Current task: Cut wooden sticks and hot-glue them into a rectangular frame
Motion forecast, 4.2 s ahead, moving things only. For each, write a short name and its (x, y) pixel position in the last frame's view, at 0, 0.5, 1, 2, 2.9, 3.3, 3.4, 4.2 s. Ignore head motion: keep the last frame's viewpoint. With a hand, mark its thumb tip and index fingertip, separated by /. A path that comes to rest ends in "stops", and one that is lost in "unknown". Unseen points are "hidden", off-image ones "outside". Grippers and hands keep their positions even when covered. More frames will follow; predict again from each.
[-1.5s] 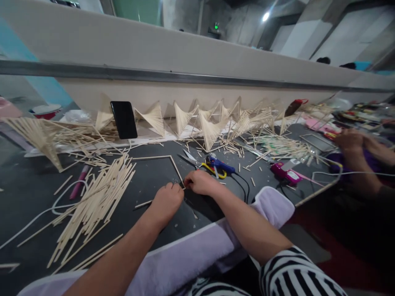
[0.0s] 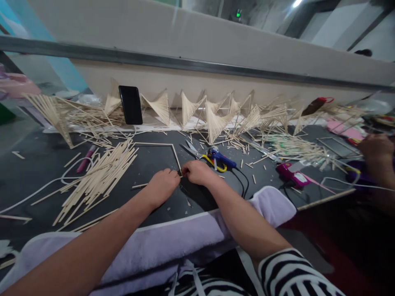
single wooden stick: (144, 185) (134, 197) (141, 196) (144, 194) (162, 217) stops
left hand: (174, 183)/(176, 183) (174, 184)/(175, 184) (174, 183)/(176, 184) (174, 182)/(175, 183) (171, 170)/(171, 171) (151, 147)/(155, 146) (152, 147)/(156, 145) (175, 172)/(175, 171)
right hand: (188, 175)/(184, 175) (187, 176)/(183, 176) (188, 176)/(183, 176) (188, 176)/(183, 176) (183, 163)/(180, 162) (191, 180)/(188, 180) stops

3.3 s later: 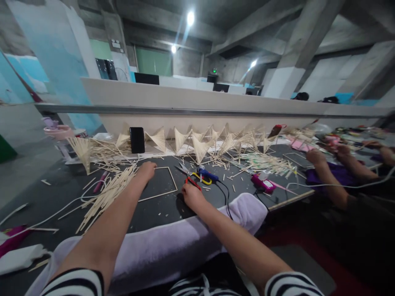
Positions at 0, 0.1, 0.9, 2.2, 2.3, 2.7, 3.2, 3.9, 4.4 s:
single wooden stick: (158, 195) (158, 195) (158, 195) (172, 191) (173, 191) (160, 195) stops
left hand: (154, 169)/(157, 168) (155, 169)/(158, 167) (172, 186)/(173, 186) (171, 191)/(171, 192) (172, 192)/(171, 193) (167, 175)/(169, 173) (168, 169)/(169, 169) stops

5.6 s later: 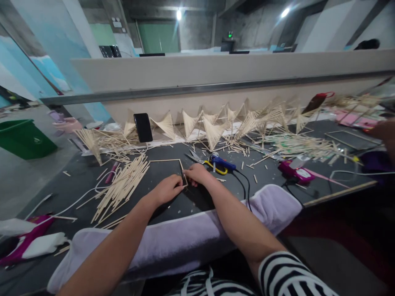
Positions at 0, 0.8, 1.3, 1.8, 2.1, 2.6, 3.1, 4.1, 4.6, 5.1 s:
L-shaped glued stick frame: (181, 166) (178, 163) (180, 163) (179, 162) (177, 163) (175, 163) (175, 163) (174, 161) stops
single wooden stick: (183, 187) (178, 180) (177, 181) (178, 183) (178, 185) (141, 192) (142, 192) (140, 191) (176, 188) (177, 189)
left hand: (183, 187)/(180, 188) (180, 182)/(181, 183) (179, 181)/(180, 184) (179, 183)/(179, 185) (178, 185)/(179, 188) (179, 186)/(178, 191) (179, 186)/(178, 192) (178, 189)/(177, 194) (176, 188)/(176, 193) (177, 188)/(174, 195)
right hand: (183, 172)/(186, 180) (179, 174)/(182, 177) (178, 176)/(181, 178) (177, 178)/(182, 179) (176, 181)/(181, 181) (175, 182)/(181, 181) (174, 181)/(182, 181) (175, 185)/(180, 183) stops

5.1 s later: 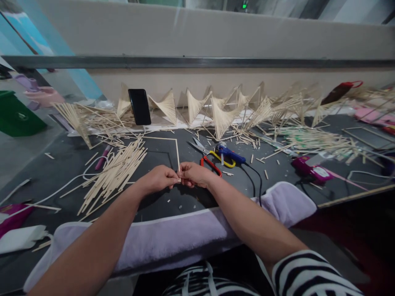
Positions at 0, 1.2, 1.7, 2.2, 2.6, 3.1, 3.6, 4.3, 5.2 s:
L-shaped glued stick frame: (177, 148) (177, 151) (177, 151) (176, 151) (176, 152) (176, 151) (178, 155) (182, 156) (183, 157)
left hand: (179, 181)/(174, 187) (181, 183)/(175, 188) (181, 182)/(176, 188) (180, 183)/(175, 190) (179, 184)/(179, 188) (181, 182)/(178, 188) (182, 183)/(179, 187) (186, 181)/(178, 185) (186, 180)/(183, 182)
right hand: (176, 175)/(180, 175) (177, 177)/(180, 175) (178, 178)/(181, 176) (177, 178)/(181, 178) (176, 176)/(180, 178) (176, 175)/(181, 176) (176, 175)/(181, 178) (187, 166)/(184, 166) (234, 164)/(230, 155)

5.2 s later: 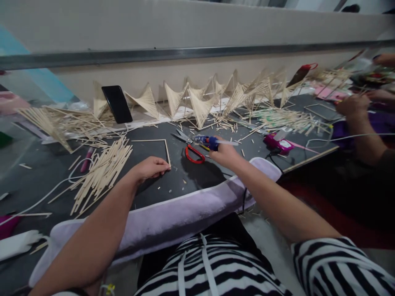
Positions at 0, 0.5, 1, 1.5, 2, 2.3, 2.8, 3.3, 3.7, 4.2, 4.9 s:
L-shaped glued stick frame: (167, 148) (183, 145) (181, 144) (180, 144) (170, 141) stops
single wooden stick: (167, 169) (169, 164) (168, 163) (167, 161) (164, 162) (166, 163) (166, 163) (130, 167) (164, 158) (165, 163) (166, 174)
blue hot glue gun: (209, 143) (203, 153) (207, 152) (211, 152) stops
left hand: (172, 167)/(170, 171) (173, 162)/(172, 164) (173, 160)/(171, 164) (172, 161)/(169, 164) (167, 164)/(169, 166) (168, 166)/(167, 168) (168, 166)/(165, 168) (169, 165)/(169, 168) (164, 160)/(166, 161) (167, 164)/(165, 168) (168, 174)/(165, 177)
right hand: (213, 147)/(209, 141) (209, 161)/(205, 154) unknown

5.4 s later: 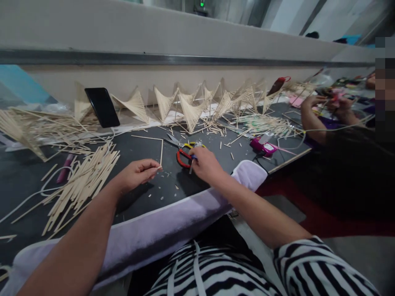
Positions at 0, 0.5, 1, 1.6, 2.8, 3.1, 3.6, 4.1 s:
single wooden stick: (159, 168) (155, 163) (137, 154) (139, 155) (139, 156) (140, 156) (136, 152) (136, 156)
blue hot glue gun: (195, 155) (201, 149) (189, 150) (172, 152) (170, 152) (171, 153) (169, 151) (196, 147)
left hand: (158, 171)/(161, 171) (156, 165)/(157, 167) (138, 156)/(141, 157) stops
right hand: (193, 163)/(189, 158) (200, 156)/(201, 146) unknown

